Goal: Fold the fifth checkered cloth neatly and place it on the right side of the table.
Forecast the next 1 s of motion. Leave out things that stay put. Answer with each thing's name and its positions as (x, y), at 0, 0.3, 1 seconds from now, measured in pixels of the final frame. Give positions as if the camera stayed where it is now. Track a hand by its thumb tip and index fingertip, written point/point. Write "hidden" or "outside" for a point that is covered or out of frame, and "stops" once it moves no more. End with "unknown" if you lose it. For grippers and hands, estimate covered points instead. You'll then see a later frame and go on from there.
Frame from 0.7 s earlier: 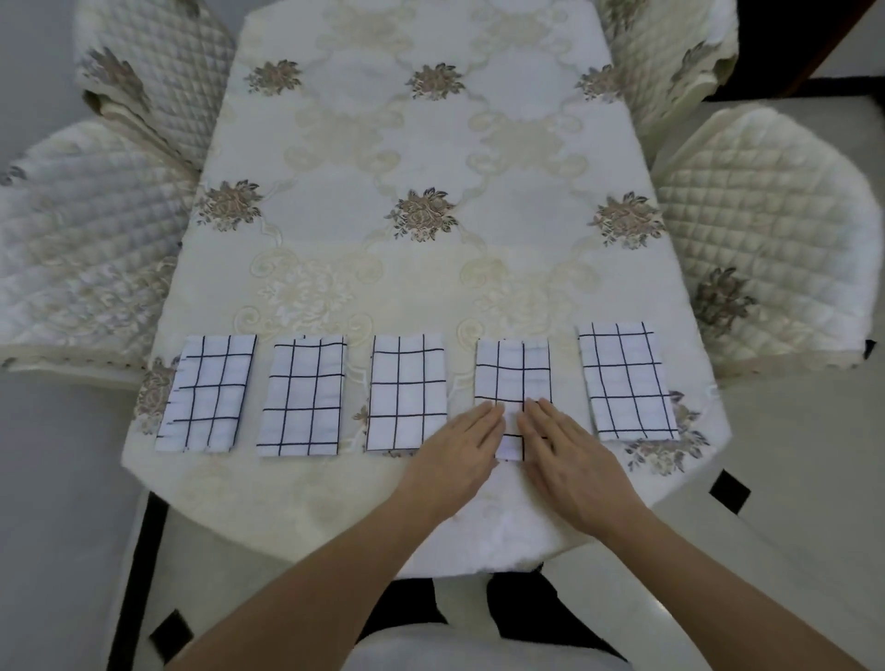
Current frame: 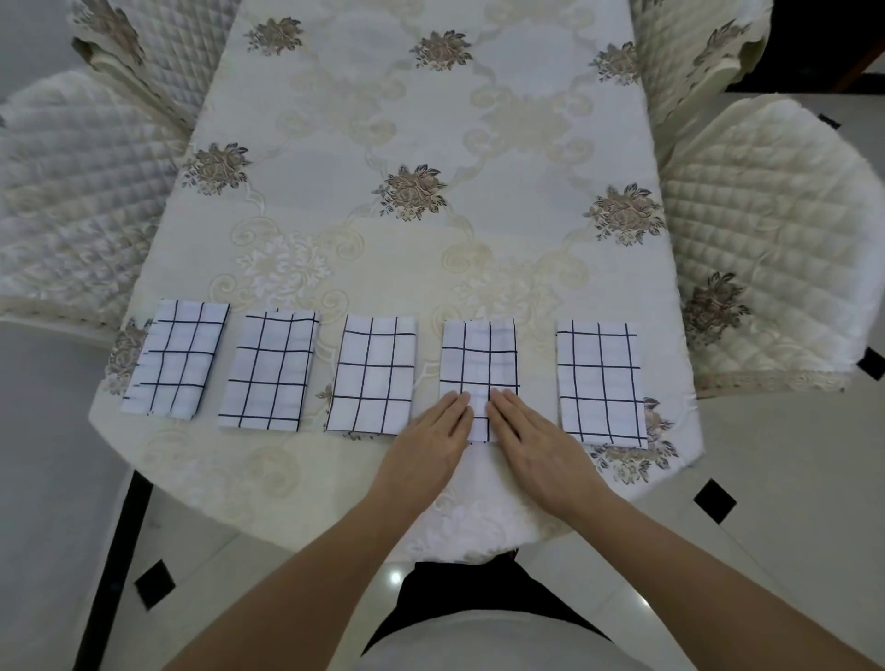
left hand: (458, 443)/(460, 410) (494, 433)/(479, 395) (578, 448)/(569, 418)
right hand: (513, 439)/(498, 404) (530, 433)/(523, 399) (614, 439)/(602, 392)

